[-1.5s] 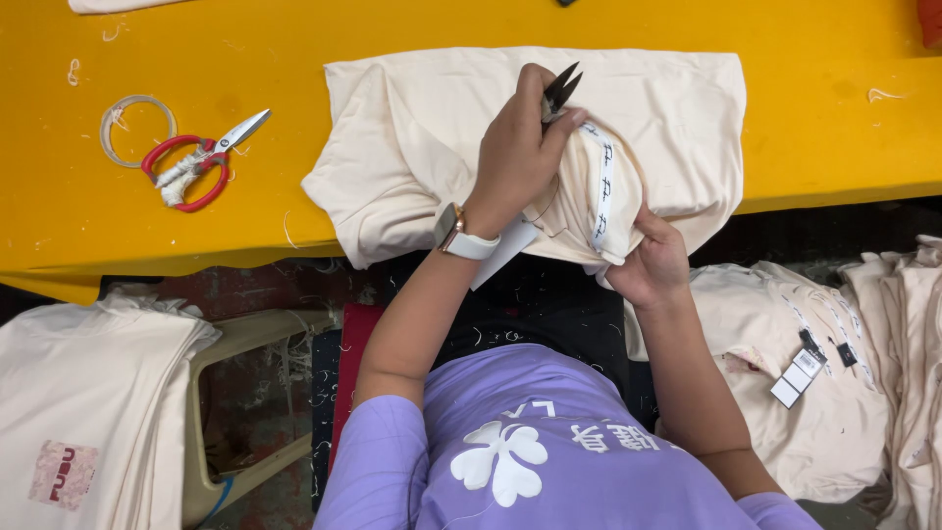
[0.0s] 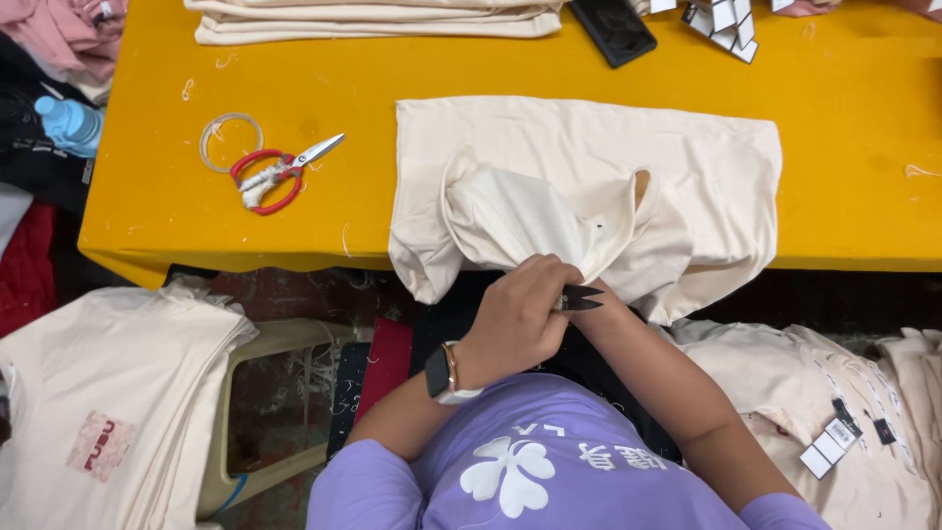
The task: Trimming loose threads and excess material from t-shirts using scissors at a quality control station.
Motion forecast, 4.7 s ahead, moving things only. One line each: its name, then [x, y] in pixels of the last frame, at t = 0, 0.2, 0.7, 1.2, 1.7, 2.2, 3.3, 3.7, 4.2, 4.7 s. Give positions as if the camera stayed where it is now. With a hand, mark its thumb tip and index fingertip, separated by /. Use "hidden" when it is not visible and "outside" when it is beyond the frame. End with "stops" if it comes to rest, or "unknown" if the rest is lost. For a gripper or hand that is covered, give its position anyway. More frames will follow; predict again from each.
cream t-shirt: [581, 199] [583, 199] [590, 194] [589, 193] [589, 192] [588, 191] [623, 171] [603, 192] [588, 191] [581, 187]
black thread snips: [571, 299] [523, 263] [461, 181] [576, 295] [468, 169] [520, 224] outside [357, 100] stops
left hand: [554, 304]/[583, 282] [521, 268]/[540, 239] [512, 189]/[500, 168] [548, 285]/[577, 260] [460, 186]/[471, 153] [487, 196]/[504, 195] [487, 8]/outside [444, 79]/[430, 43] [740, 183]/[709, 104] [625, 174]/[635, 160]
right hand: [548, 208]/[534, 227] [546, 205]/[526, 228] [510, 221]/[505, 191] [539, 226]/[523, 211] [561, 243]/[546, 232] [602, 290]/[629, 292] outside [854, 138]/[847, 140] [870, 135]/[866, 143] [787, 194]/[774, 126]

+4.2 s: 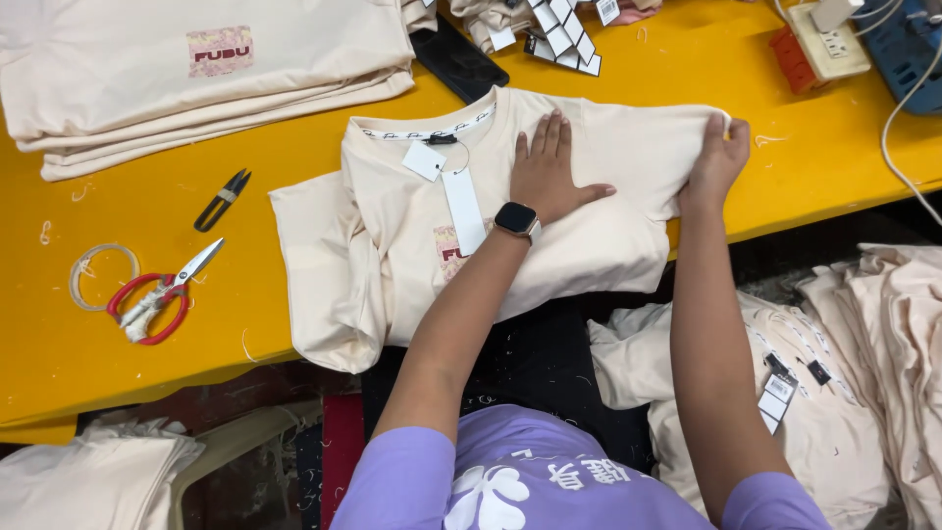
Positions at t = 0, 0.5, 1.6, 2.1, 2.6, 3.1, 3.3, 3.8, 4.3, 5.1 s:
cream t-shirt: [493, 221] [473, 229] [478, 228] [477, 226] [475, 236] [468, 238] [468, 238] [465, 240] [461, 237] [463, 247]
left hand: [613, 192]/[568, 125] [505, 211]/[514, 193] [458, 238]/[459, 226] [482, 265]/[478, 248] [481, 273]/[483, 261] [411, 287]/[423, 245] [410, 289]/[424, 248] [410, 290]/[423, 253] [413, 304]/[408, 254] [293, 225]/[286, 199]
right hand: [719, 118]/[718, 125] [633, 210]/[605, 150] [587, 211]/[583, 210] [509, 279]/[532, 280] [619, 289]/[595, 272] [621, 280]/[613, 276] [623, 280]/[616, 275] [624, 294]/[611, 290] [629, 285]/[597, 267] [553, 225]/[547, 229]

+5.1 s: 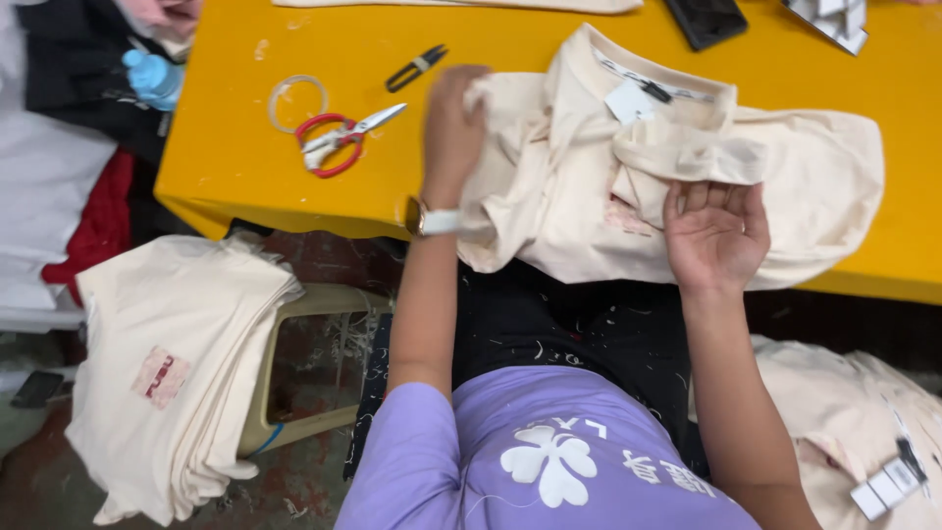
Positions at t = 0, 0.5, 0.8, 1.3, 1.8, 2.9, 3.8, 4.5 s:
black thread snips: [417, 68] [391, 22] [341, 63] [586, 151] [591, 194] [607, 195] [609, 267] [625, 270]
thin clear tape roll: [299, 105] [299, 105] [412, 128] [629, 174] [618, 181] [606, 200] [412, 86] [412, 86]
left hand: [480, 107]/[485, 77] [386, 37]/[375, 30] [347, 81]/[335, 65] [616, 166]/[616, 163] [622, 211]/[619, 193] [608, 204]/[594, 191] [619, 284]/[617, 280] [640, 288]/[638, 281]
right hand: [757, 188]/[748, 190] [730, 229]/[725, 196] [710, 288]/[701, 272] [598, 215]/[616, 195] [635, 196]/[641, 187] [624, 184]/[623, 185] [626, 313]/[650, 250] [642, 294]/[667, 255]

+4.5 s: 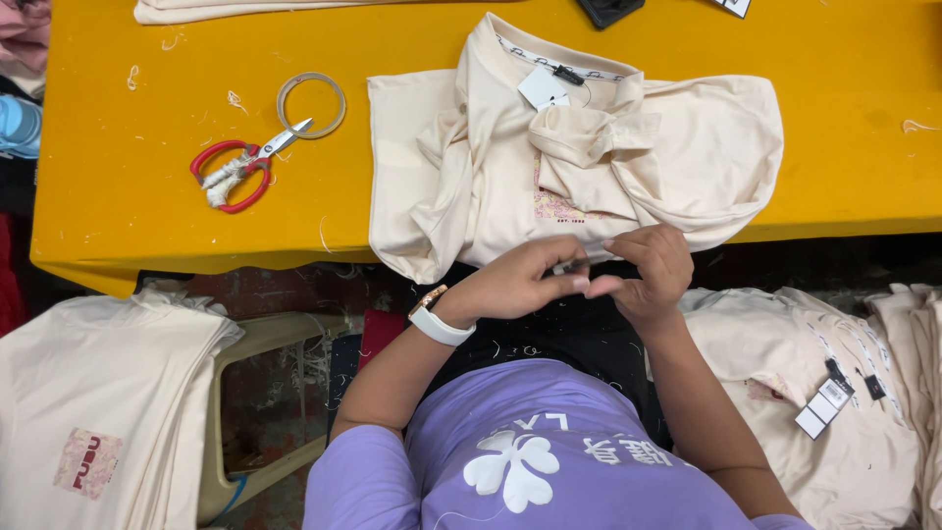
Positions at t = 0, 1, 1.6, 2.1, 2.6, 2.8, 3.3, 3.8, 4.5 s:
cream t-shirt: [571, 155] [583, 155] [587, 151] [587, 151] [613, 144] [607, 148] [576, 137] [559, 141] [592, 141]
black thread snips: [568, 266] [561, 180] [584, 193] [390, 138] [298, 173] stops
left hand: [585, 282]/[582, 275] [600, 188]/[593, 179] [614, 189]/[606, 186] [401, 150]/[387, 137] [437, 117]/[418, 126] [438, 103]/[424, 102] [322, 88]/[304, 73] [295, 74]/[266, 39] [514, 78]/[516, 79]
right hand: [588, 290]/[605, 245] [612, 189]/[651, 152] [611, 202]/[652, 164] [633, 190]/[646, 167] [908, 195]/[900, 177] [792, 188]/[822, 178] [484, 39]/outside [415, 174]/[427, 73] [564, 243]/[548, 226]

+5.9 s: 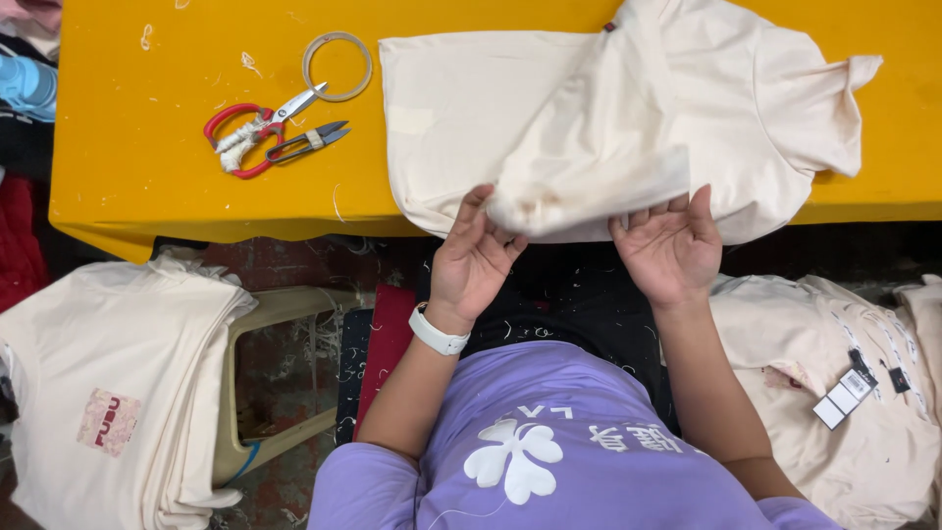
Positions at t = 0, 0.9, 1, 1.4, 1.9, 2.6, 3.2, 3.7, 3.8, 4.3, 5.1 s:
cream t-shirt: [633, 125] [633, 125] [632, 126] [627, 142] [628, 152] [624, 134] [653, 111] [664, 112] stops
red-handled scissors: [262, 130] [262, 130] [262, 130] [262, 130] [262, 130] [262, 130] [269, 124] [230, 98] [356, 154] [564, 240] [569, 232]
left hand: [480, 219]/[488, 189] [470, 221]/[472, 166] [471, 222]/[470, 167] [506, 250]/[523, 204] [535, 244]/[511, 205] [515, 179]/[550, 155] [259, 140]/[246, 127] [247, 137]/[221, 110] [381, 176]/[364, 155] [555, 278]/[559, 224] [551, 272]/[560, 229]
right hand: [700, 197]/[672, 176] [723, 208]/[683, 180] [721, 208]/[679, 180] [753, 199]/[686, 174] [770, 214]/[695, 163] [661, 227]/[662, 209] [720, 122]/[826, 24] [623, 178]/[667, 110] [620, 180]/[661, 114] [623, 206]/[681, 131] [630, 202]/[673, 152]

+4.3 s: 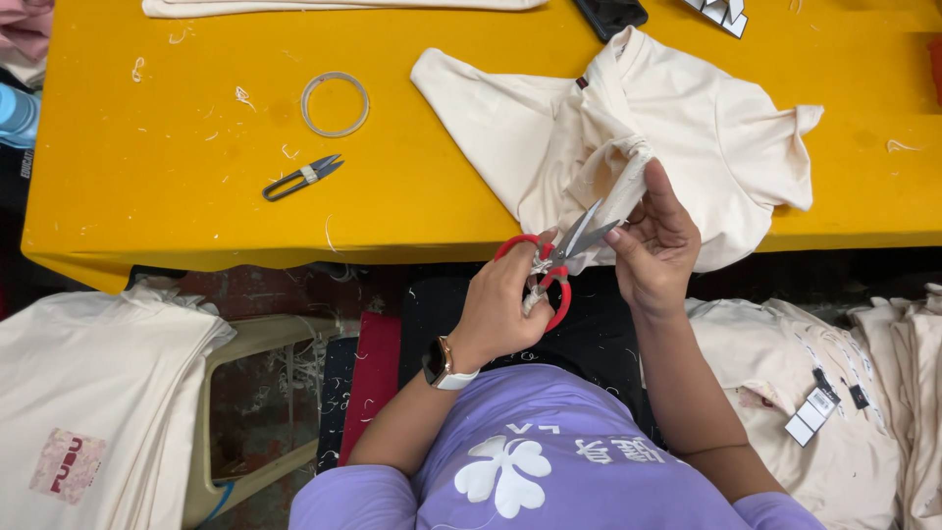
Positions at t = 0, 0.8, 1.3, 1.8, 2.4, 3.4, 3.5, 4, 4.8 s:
red-handled scissors: [552, 265] [555, 257] [562, 255] [567, 247] [552, 243] [543, 213] [547, 205] [524, 213] [560, 265]
left hand: [545, 302]/[548, 251] [541, 296]/[549, 255] [553, 295]/[561, 247] [556, 289]/[562, 241] [546, 281]/[560, 236] [581, 239]/[562, 203] [584, 233]/[563, 196] [556, 243]/[538, 202] [543, 301]/[554, 257]
right hand: [606, 233]/[658, 166] [612, 230]/[650, 184] [610, 229]/[653, 175] [604, 230]/[650, 174] [601, 233]/[650, 169] [598, 235]/[627, 186] [594, 237]/[624, 191] [604, 235]/[632, 192] [603, 240]/[644, 190]

